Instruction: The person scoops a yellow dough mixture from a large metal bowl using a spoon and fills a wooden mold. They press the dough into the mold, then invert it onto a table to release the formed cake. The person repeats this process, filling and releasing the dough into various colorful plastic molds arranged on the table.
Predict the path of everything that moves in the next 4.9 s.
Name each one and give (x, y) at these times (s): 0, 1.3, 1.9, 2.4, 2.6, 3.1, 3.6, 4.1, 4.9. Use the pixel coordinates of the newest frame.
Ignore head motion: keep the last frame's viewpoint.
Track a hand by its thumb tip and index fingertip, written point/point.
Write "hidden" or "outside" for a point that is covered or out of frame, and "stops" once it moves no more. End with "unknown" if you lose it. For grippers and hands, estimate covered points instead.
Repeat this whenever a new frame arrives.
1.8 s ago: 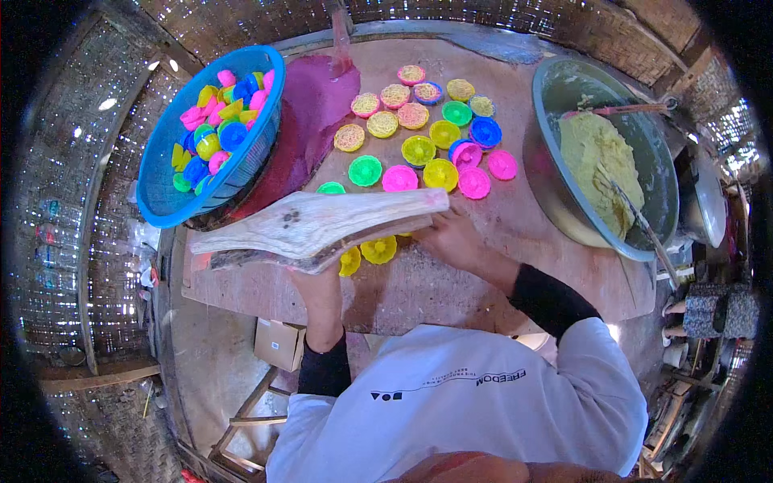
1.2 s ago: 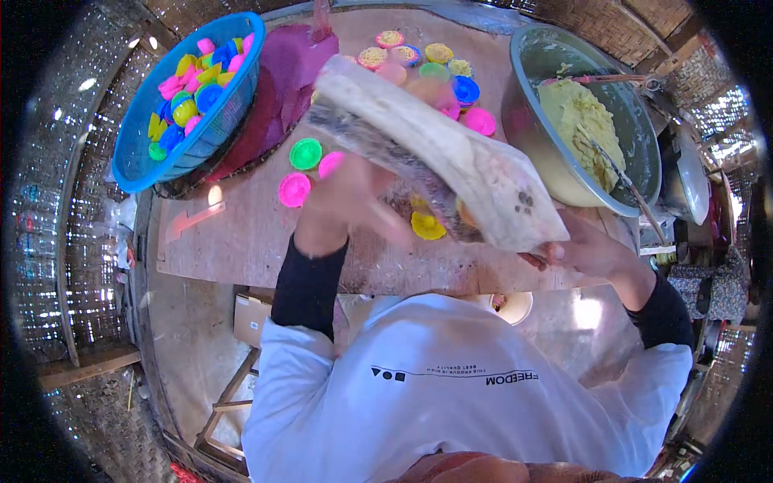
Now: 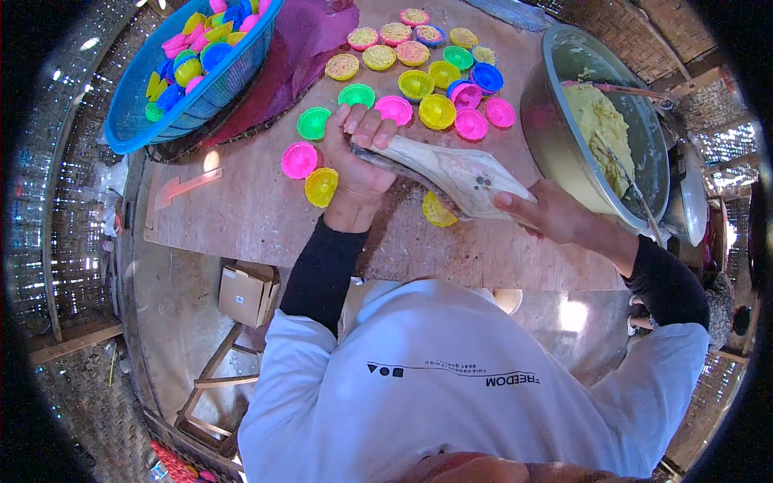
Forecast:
wooden press plunger with white piston: (459, 176) (488, 154) (488, 153) (588, 133) (714, 268) (642, 145) outside outside (476, 13)
wooden press base with brass barrel: (437, 196) (462, 167) (394, 152) (451, 171) (407, 175) (528, 144) (317, 106) (476, 106) (463, 111)
long metal dough spatula: (630, 187) (630, 187) (630, 187) (630, 187) (630, 187) (630, 187) (631, 170) (641, 150) (606, 169)
left hand: (341, 105)/(346, 131) (421, 212)/(429, 198) (469, 176)/(468, 123) (443, 224)/(464, 180) (424, 226)/(443, 178) (558, 106)/(547, 48) outside (485, 47)/(464, 5) (476, 49)/(436, 14)
right hand: (500, 199)/(537, 232) (529, 193)/(533, 231) (550, 127)/(572, 76) (560, 191)/(578, 93) (731, 253)/(747, 228) (684, 169)/(676, 167) (629, 177)/(642, 164) (660, 162)/(662, 166) (614, 183)/(614, 181)

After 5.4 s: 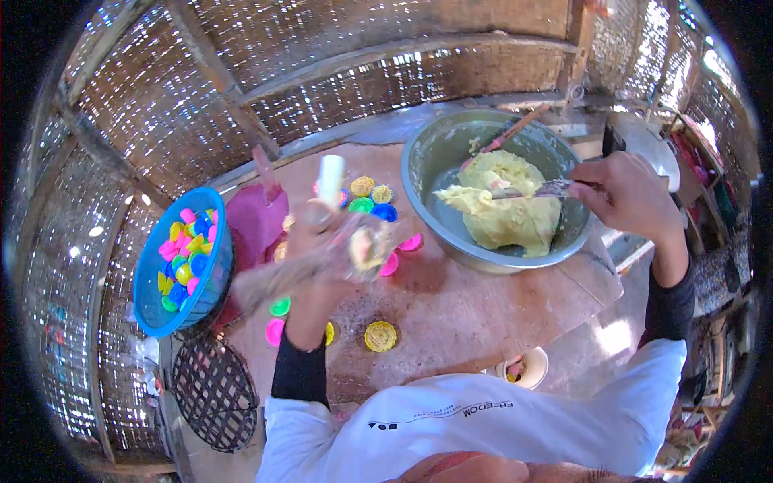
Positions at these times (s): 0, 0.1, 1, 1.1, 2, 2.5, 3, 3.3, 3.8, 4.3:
wooden press plunger with white piston: (326, 199) (346, 190) (300, 185) (283, 195) (268, 191) (283, 185) (272, 175) (331, 294) (455, 269) (392, 309)
wooden press base with brass barrel: (356, 250) (376, 229) (342, 216) (321, 212) (303, 207) (325, 196) (266, 216) (230, 283) (326, 305) (366, 343)
long metal dough spatula: (537, 191) (525, 194) (412, 242) (431, 247) (432, 228) (407, 270) (487, 216) (554, 226) stops
left hand: (363, 228)/(346, 218) (391, 224)/(373, 206) (344, 203)/(323, 188) (333, 210)/(313, 192) (321, 202)/(298, 183) (325, 227)/(308, 214) (293, 209)/(265, 194) (250, 275)/(250, 263) (355, 307)/(339, 287) (402, 359)/(390, 329)
right hand: (581, 191)/(583, 182) (577, 194)/(574, 180) (454, 268)/(456, 246) (481, 262)/(484, 235) (487, 257)/(493, 236) (438, 298)/(444, 287) (523, 250)/(521, 247) (433, 244)/(414, 250) (467, 265)/(448, 238) (408, 369)/(397, 285)

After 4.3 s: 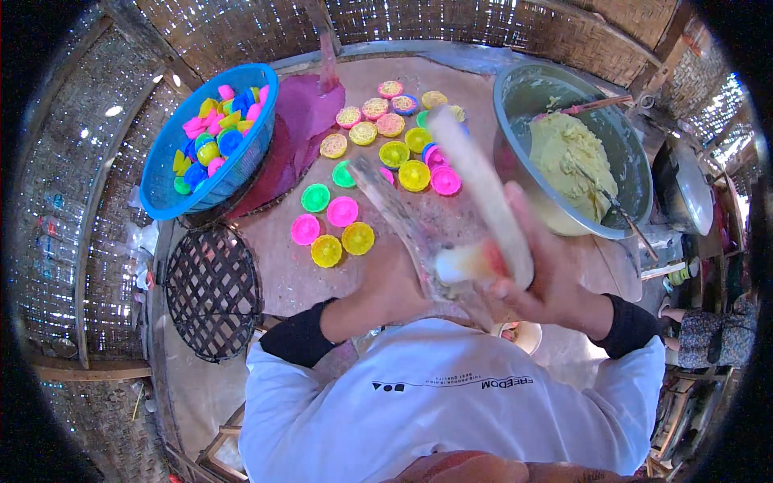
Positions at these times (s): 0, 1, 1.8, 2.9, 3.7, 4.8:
wooden press plunger with white piston: (493, 223) (456, 221) (439, 228) (483, 196) (258, 211) (259, 197)
wooden press base with brass barrel: (425, 260) (429, 244) (418, 250) (452, 214) (273, 250) (265, 241)
left hand: (461, 287)/(455, 251) (328, 158)/(353, 164) (321, 172)/(347, 167) (401, 268)/(408, 249) (297, 239)/(270, 219) (299, 232)/(266, 210)
right hand: (488, 297)/(506, 198) (499, 229)/(486, 268) (479, 242)/(495, 276) (524, 229)/(490, 231) (437, 271)/(432, 226) (449, 255)/(437, 228)

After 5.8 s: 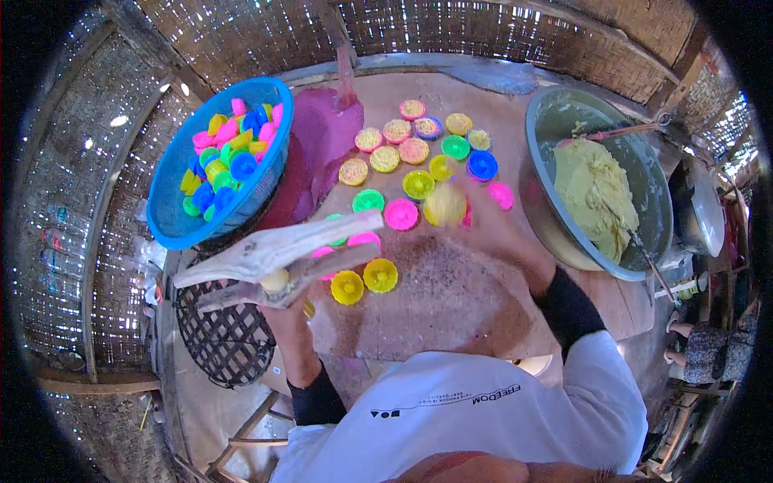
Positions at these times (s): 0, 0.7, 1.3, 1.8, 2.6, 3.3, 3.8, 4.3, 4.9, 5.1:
wooden press plunger with white piston: (268, 250) (264, 286) (298, 258) (507, 245) (467, 276) (465, 273) (457, 283) (456, 280) (485, 277) (497, 258)
wooden press base with brass barrel: (278, 290) (269, 318) (304, 294) (462, 273) (447, 295) (443, 289) (436, 299) (434, 291) (458, 291) (472, 272)
yellow plastic mold: (444, 206) (437, 103) (443, 108) stops
pink plastic mold: (401, 215) (401, 215) (431, 263) (450, 300) stops
left hand: (310, 285)/(276, 266) (296, 301)/(268, 286) (338, 295)/(308, 269) (470, 310)/(476, 247) (351, 215)/(365, 231) (360, 216)/(368, 236) (354, 222)/(361, 242) (351, 218)/(360, 238) (440, 293)/(451, 293) (441, 314)/(447, 302)
right hand: (446, 226)/(451, 168) (427, 110)/(438, 83) (447, 280)/(444, 271) (545, 326)/(509, 304) (511, 304)/(516, 319) (504, 303)/(536, 315) (492, 310)/(531, 323) (495, 308)/(530, 314) (519, 318)/(529, 329) (528, 302)/(536, 320)

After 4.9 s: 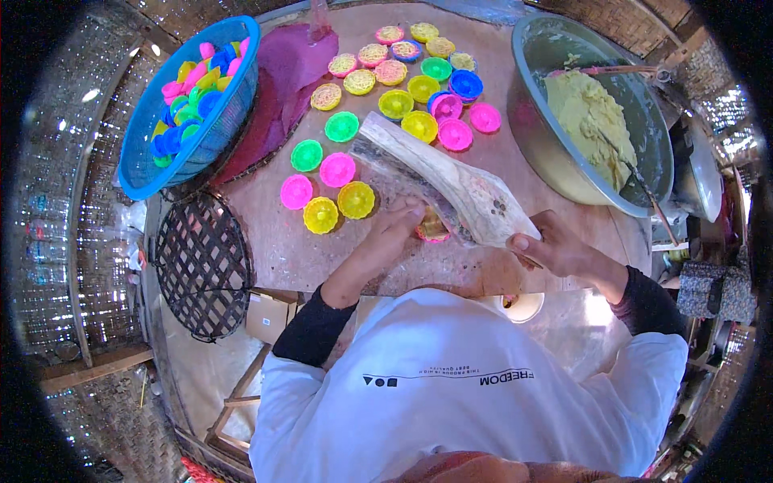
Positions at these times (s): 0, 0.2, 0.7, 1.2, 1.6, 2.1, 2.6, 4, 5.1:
wooden press plunger with white piston: (471, 196) (484, 175) (479, 156) (344, 149) (255, 185) (263, 208) (298, 191) (418, 19) (276, 85)
wooden press base with brass barrel: (441, 211) (456, 190) (451, 175) (332, 188) (258, 219) (268, 239) (280, 232) (240, 210) (207, 219)
long metal dough spatula: (640, 185) (640, 185) (640, 185) (640, 185) (640, 185) (640, 185) (640, 185) (658, 207) (615, 80)
pink plastic mold: (432, 226) (432, 226) (432, 226) (432, 226) (435, 209) (460, 33) (464, 42) stops
left hand: (421, 217)/(434, 217) (424, 241)/(430, 228) (420, 225)/(408, 194) (374, 175)/(339, 143) (281, 197)/(254, 181) (291, 212)/(253, 200) (331, 191)/(286, 177) (247, 111)/(231, 57) (217, 172)/(187, 175)
right hand: (512, 241)/(523, 258) (521, 224)/(530, 248) (518, 208)/(519, 233) (453, 242)/(439, 196) (441, 220)/(427, 160) (454, 37)/(481, 25) (408, 74)/(408, 46) (612, 123)/(619, 116) (589, 93)/(591, 93)

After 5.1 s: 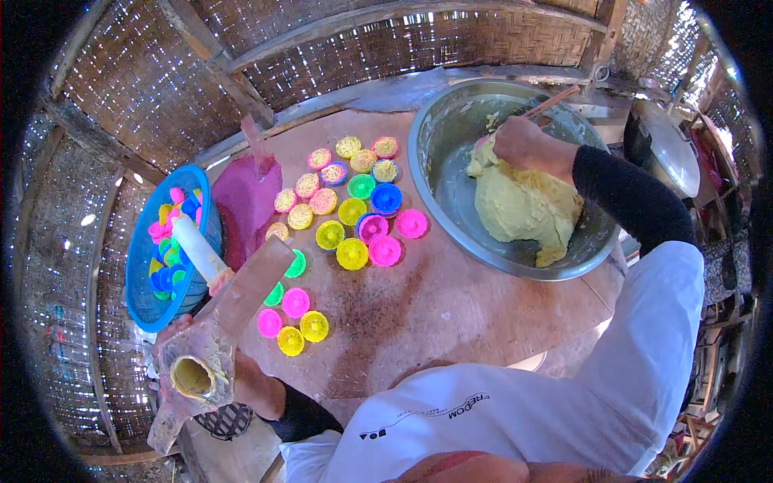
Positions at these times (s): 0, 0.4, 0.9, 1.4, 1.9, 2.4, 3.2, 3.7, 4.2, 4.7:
wooden press plunger with white piston: (215, 275) (231, 255) (287, 190) (296, 181) (249, 192) (253, 175) (413, 284) (351, 328) (242, 355) (267, 345)
wooden press base with brass barrel: (196, 372) (210, 338) (344, 234) (363, 240) (298, 231) (216, 221) (252, 315) (312, 361) (254, 384) (277, 374)
long metal dough spatula: (537, 124) (553, 175) (545, 220) (404, 267) (397, 243) (523, 225) (576, 265) stops
yellow plastic mold: (314, 326) (314, 326) (314, 326) (314, 326) (314, 326) (314, 326) (314, 326) (314, 326) (308, 317) (389, 326)
left hand: (194, 345)/(178, 344) (213, 306)/(194, 310) (341, 216)/(303, 206) (359, 215)/(327, 192) (289, 218)/(268, 197) (250, 213)/(215, 195) (273, 309)/(260, 297) (341, 372)/(322, 351) (273, 376)/(259, 366) (297, 370)/(282, 355)
right hand: (513, 153)/(516, 151) (520, 204)/(524, 202) (599, 243)/(593, 226) (452, 304)/(442, 262) (437, 283)/(441, 257) (552, 259)/(556, 238) (419, 269)/(389, 265) (358, 383)/(344, 302) (322, 345)/(307, 292) (390, 342)/(369, 301)

